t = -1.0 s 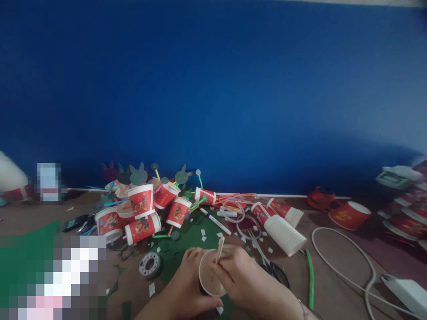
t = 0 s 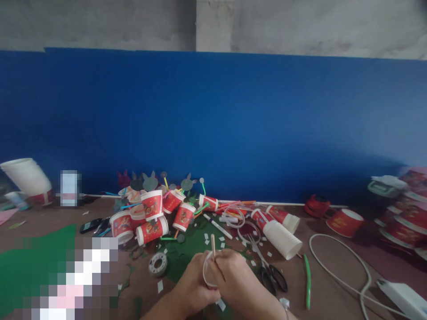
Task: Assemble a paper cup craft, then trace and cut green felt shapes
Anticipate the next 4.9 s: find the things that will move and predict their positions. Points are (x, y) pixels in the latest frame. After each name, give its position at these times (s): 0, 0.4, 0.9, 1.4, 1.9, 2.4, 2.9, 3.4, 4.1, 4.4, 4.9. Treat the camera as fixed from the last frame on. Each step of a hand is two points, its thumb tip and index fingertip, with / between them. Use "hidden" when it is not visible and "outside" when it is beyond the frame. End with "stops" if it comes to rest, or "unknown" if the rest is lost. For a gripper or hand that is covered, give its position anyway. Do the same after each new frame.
red and white paper cup: (210, 270) (212, 270) (199, 245) (197, 240) (198, 239) (198, 242) (192, 240) (192, 237) (194, 238) (194, 238) (192, 236)
wooden chopstick: (214, 252) (217, 252) (257, 263) (253, 277) (227, 262) (210, 243) stops
black-handled scissors: (266, 268) (266, 268) hidden hidden hidden (267, 275) (220, 270) (206, 281) (207, 280) (208, 279) (209, 276)
left hand: (223, 290)/(223, 278) (223, 297)/(224, 264) (207, 252)/(208, 243) (192, 230)/(204, 239) (194, 232)/(204, 239) (194, 234)/(207, 239) (188, 230)/(197, 236) (186, 229)/(195, 232) (185, 229)/(199, 234) (187, 228)/(198, 232) (188, 228)/(196, 230)
right hand: (214, 255)/(214, 270) (214, 258)/(214, 274) (242, 250)/(231, 250) (247, 247)/(237, 266) (219, 250)/(228, 269) (262, 252)/(257, 239) (217, 264)/(213, 269) (207, 285)/(211, 282) (204, 277)/(206, 275) (200, 271)/(207, 271) (199, 262)/(205, 268)

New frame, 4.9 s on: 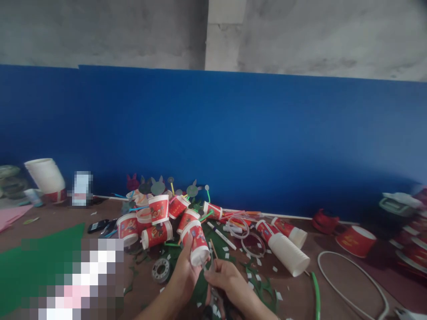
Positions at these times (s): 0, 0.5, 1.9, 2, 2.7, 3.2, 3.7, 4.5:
left hand: (193, 234)/(200, 237) (194, 235)/(200, 240) (192, 236)/(198, 239) (191, 236)/(199, 243) (193, 236)/(198, 236) (191, 237)/(201, 249) stops
right hand: (203, 269)/(208, 277) (203, 278)/(212, 281) (202, 275)/(213, 282) (202, 263)/(211, 281) (204, 276)/(214, 278) (199, 269)/(206, 276) (198, 273)/(208, 278) (202, 264)/(208, 284)

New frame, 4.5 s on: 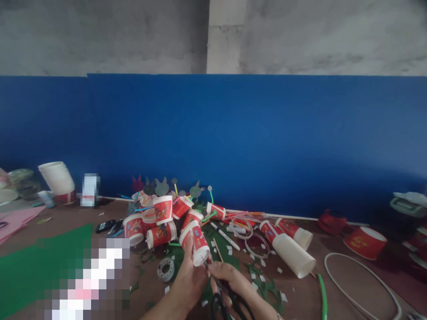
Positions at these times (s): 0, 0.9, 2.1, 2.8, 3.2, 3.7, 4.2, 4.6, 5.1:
red and white paper cup: (196, 243) (199, 244) (200, 244) (197, 244) (203, 247) (204, 244) (198, 243) (212, 264) (210, 260)
wooden chopstick: (219, 251) (219, 251) (219, 251) (219, 251) (219, 251) (219, 251) (219, 251) (219, 251) (253, 262)
black-handled scissors: (221, 289) (215, 293) (221, 297) (228, 293) (227, 294) (225, 294) (227, 287) (247, 286) (277, 284)
left hand: (195, 235)/(204, 249) (194, 239)/(209, 252) (198, 238)/(211, 247) (197, 239)/(208, 254) (203, 240)/(212, 239) (196, 240)/(213, 257) (208, 245)/(206, 242) (224, 281)/(209, 244) (219, 268)/(208, 245)
right hand: (206, 263)/(212, 284) (204, 268)/(209, 292) (206, 271)/(210, 291) (208, 261)/(208, 284) (217, 276)/(214, 285) (207, 264)/(204, 282) (228, 288)/(230, 304) (240, 250)/(240, 250) (251, 248)/(250, 250)

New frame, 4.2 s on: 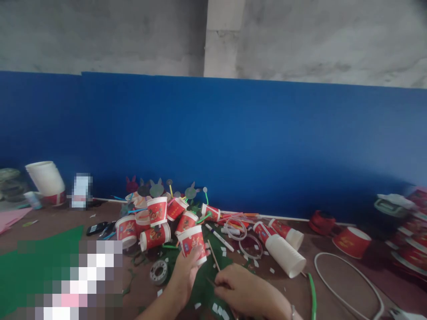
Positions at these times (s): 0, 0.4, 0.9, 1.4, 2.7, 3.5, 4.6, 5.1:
red and white paper cup: (192, 244) (206, 266) (204, 261) (206, 265) (207, 261) (209, 268) stops
wooden chopstick: (216, 260) (216, 260) (245, 262) (234, 269) (250, 261) (231, 265) (233, 261) (230, 262)
black-handled scissors: (220, 288) (238, 285) (268, 281) stops
left hand: (202, 246)/(200, 244) (217, 282)/(203, 246) (213, 269)/(202, 246) (214, 271)/(205, 250) (213, 266)/(205, 248) (214, 270)/(206, 252) stops
right hand: (221, 290)/(223, 305) (234, 251)/(233, 251) (244, 249)/(243, 250) (225, 267)/(220, 272) (241, 259)/(234, 266) (224, 265)/(221, 275) (227, 260)/(224, 270) (222, 260)/(220, 273)

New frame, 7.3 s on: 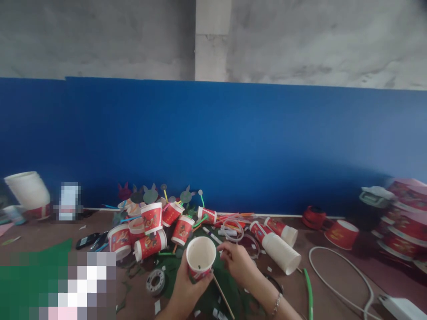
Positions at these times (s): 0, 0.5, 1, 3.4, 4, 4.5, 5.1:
red and white paper cup: (201, 258) (197, 251) (199, 256) (196, 249) stops
red straw: hidden hidden hidden hidden hidden (213, 252) (202, 234)
orange straw: hidden hidden hidden hidden hidden (249, 207) (211, 269)
orange straw: hidden hidden hidden hidden hidden (250, 210) (214, 272)
left hand: (208, 273)/(200, 257) (205, 262)/(196, 245) (208, 268)/(188, 240) unknown
right hand: (227, 255)/(217, 252) (232, 260)/(219, 254) (208, 271)/(205, 248) (237, 214)/(238, 210) (235, 214)/(236, 209) (240, 211)/(235, 209) (216, 231)/(210, 241)

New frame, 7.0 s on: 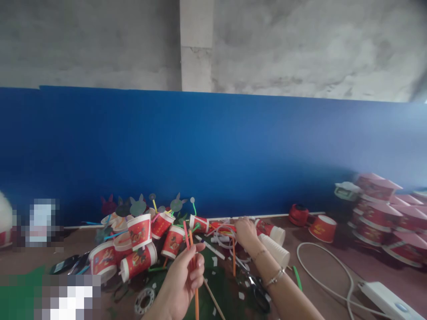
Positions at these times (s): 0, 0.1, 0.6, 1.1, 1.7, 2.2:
red straw: (187, 242) (187, 241) (187, 241) (187, 241) (202, 250) (200, 248)
yellow straw: hidden hidden hidden (230, 223) (211, 268) (208, 256)
left hand: (197, 246)/(203, 247) (196, 246)/(203, 247) (197, 244)/(202, 248) (197, 243)/(201, 245) (212, 257)/(218, 262) (209, 251)/(214, 258)
right hand: (236, 231)/(233, 230) (233, 231)/(232, 228) (233, 231)/(234, 233) (238, 218)/(235, 219) (224, 246)/(225, 250) (205, 236)/(211, 245)

